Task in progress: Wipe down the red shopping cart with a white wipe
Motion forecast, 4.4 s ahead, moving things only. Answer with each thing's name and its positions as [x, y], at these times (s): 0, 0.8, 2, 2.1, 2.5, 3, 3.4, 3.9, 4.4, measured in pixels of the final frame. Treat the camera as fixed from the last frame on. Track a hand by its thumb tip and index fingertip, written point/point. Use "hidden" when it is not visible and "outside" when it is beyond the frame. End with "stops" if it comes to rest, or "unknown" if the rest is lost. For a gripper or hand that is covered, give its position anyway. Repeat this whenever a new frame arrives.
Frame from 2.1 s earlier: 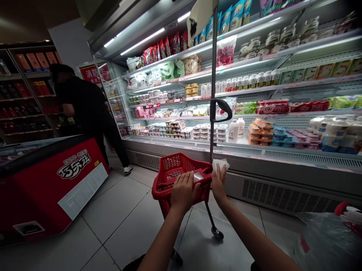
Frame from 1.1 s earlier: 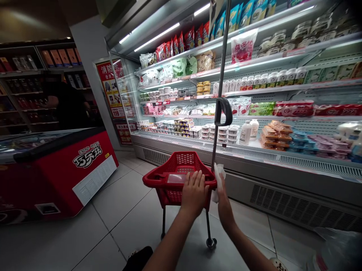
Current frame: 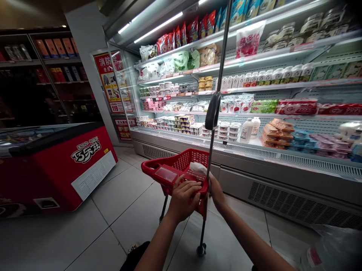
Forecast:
red shopping cart: [181, 175] [203, 181] [207, 182] [207, 181] [205, 184] [205, 183] [203, 182] stops
white wipe: [198, 169] [216, 176] [205, 187] [192, 188] [212, 188] [189, 186] [209, 186] [214, 186] [203, 186]
left hand: [199, 193]/[204, 190] [193, 186]/[193, 179] [191, 188]/[186, 171] [188, 188]/[185, 170] [183, 187]/[176, 169] [181, 191]/[184, 174] [179, 191]/[186, 176] [180, 192]/[189, 177] [180, 193]/[188, 178]
right hand: [212, 174]/[203, 172] [217, 184]/[215, 171] [209, 192]/[198, 179] [198, 194]/[189, 180] [217, 195]/[208, 180] [193, 197]/[185, 183] [215, 195]/[205, 179] [221, 194]/[212, 179] [209, 195]/[200, 179]

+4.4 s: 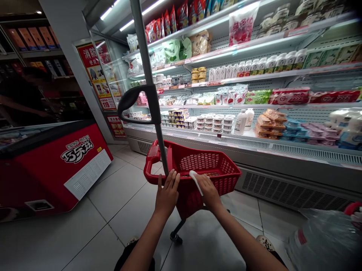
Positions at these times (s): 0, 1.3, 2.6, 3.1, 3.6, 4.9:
red shopping cart: [194, 175] [190, 173] [189, 175] [184, 172] stops
white wipe: [196, 180] [197, 179] [234, 187] [202, 187] [228, 193] [218, 196]
left hand: [173, 189]/[181, 174] [187, 192]/[189, 174] [185, 191]/[188, 176] [189, 196]/[192, 177] [188, 197]/[192, 177] [189, 186]/[187, 171]
right hand: [202, 189]/[193, 174] [201, 193]/[193, 176] [241, 201]/[229, 183] [206, 203]/[194, 185] [240, 212]/[224, 196] [229, 215]/[214, 193]

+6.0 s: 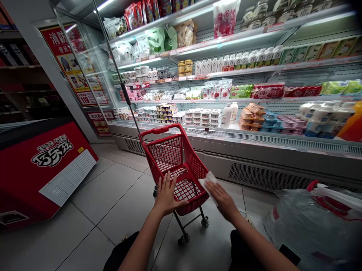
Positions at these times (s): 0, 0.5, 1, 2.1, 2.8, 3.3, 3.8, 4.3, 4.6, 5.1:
red shopping cart: [176, 169] [176, 169] [175, 171] [172, 179] [169, 179] [169, 179] [168, 179] [167, 178] [168, 179] [167, 175]
white wipe: [208, 183] [194, 195] [201, 192] [176, 195] [195, 161] [178, 188] [194, 163] [190, 170] [188, 181] [176, 182]
left hand: [185, 201]/[176, 175] [185, 204]/[177, 176] [173, 203]/[168, 176] [177, 214]/[166, 192] [173, 216]/[164, 193] [174, 215]/[166, 193] [172, 216]/[164, 194] [171, 213]/[168, 194] [167, 214]/[173, 199] [170, 195]/[163, 178]
right hand: [219, 196]/[205, 184] [207, 210]/[190, 200] [209, 207]/[194, 196] [188, 204]/[172, 200] [205, 170]/[191, 163] [188, 198]/[172, 193] [202, 171]/[189, 164] [199, 183]/[184, 174] [190, 187]/[178, 185] [179, 192]/[169, 182]

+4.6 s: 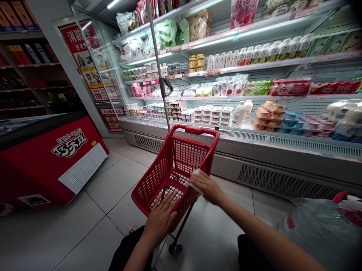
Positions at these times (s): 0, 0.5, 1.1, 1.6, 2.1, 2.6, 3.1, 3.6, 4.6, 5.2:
red shopping cart: [176, 176] [175, 172] [182, 172] [186, 175] [185, 173] [186, 174] [186, 173] [192, 168] [198, 164] [200, 162]
white wipe: [197, 180] [184, 180] [193, 178] [221, 164] [228, 156] [199, 175] [197, 180] [211, 166] [196, 183] [206, 176]
left hand: [174, 211]/[181, 197] [177, 192]/[171, 175] [183, 195]/[182, 177] [186, 196]/[186, 179] [186, 195]/[186, 179] [184, 197]/[186, 179] [190, 194]/[188, 176] [170, 203]/[172, 186] [187, 203]/[184, 184] [189, 199]/[187, 182]
right hand: [198, 187]/[186, 183] [187, 191]/[177, 180] [198, 189]/[187, 176] [224, 180]/[214, 164] [240, 171]/[224, 157] [209, 189]/[196, 180] [202, 191]/[190, 180] [215, 178]/[205, 165] [210, 196]/[193, 185] [216, 193]/[200, 177]

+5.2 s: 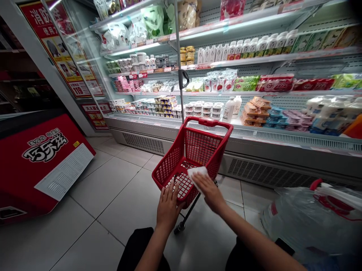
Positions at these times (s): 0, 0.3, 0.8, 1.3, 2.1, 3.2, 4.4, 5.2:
red shopping cart: [191, 161] [192, 161] [195, 162] [199, 162] [198, 162] [191, 163] [191, 167] [190, 168]
white wipe: [197, 175] [197, 188] [208, 188] [209, 194] [225, 188] [229, 184] [212, 174] [188, 177]
left hand: [181, 199]/[179, 182] [185, 203]/[185, 185] [179, 191]/[183, 177] [192, 200]/[195, 184] [194, 202]/[197, 187] [196, 189]/[199, 170] [184, 186]/[190, 170] [169, 185]/[177, 169]
right hand: [208, 191]/[192, 176] [215, 207]/[194, 193] [221, 214]/[205, 192] [219, 213]/[202, 195] [236, 212]/[221, 191] [231, 205]/[223, 182] [217, 189]/[209, 171] [193, 189]/[184, 173]

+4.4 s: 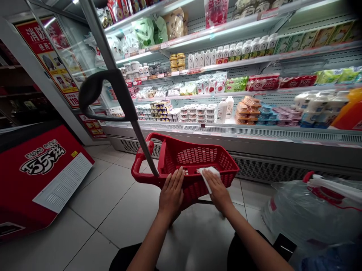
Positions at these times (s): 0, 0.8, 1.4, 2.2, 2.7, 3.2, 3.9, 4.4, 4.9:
red shopping cart: [187, 169] [185, 170] [186, 170] [186, 170] [185, 170] [186, 170] [183, 168] [179, 169] [173, 167]
white wipe: [208, 175] [184, 179] [170, 176] [209, 176] [194, 180] [192, 179] [198, 179] [226, 171] [204, 191]
left hand: [180, 188]/[185, 172] [166, 188]/[171, 172] [167, 191]/[173, 173] [171, 186]/[174, 171] [168, 185]/[172, 171] [169, 186]/[173, 172] [187, 192]/[188, 175] [179, 191]/[184, 174] [192, 194]/[188, 175]
right hand: [214, 189]/[204, 172] [190, 191]/[180, 176] [174, 190]/[159, 175] [213, 189]/[203, 172] [202, 188]/[192, 173] [197, 194]/[186, 177] [201, 190]/[192, 173] [233, 185]/[221, 170] [217, 209]/[200, 192]

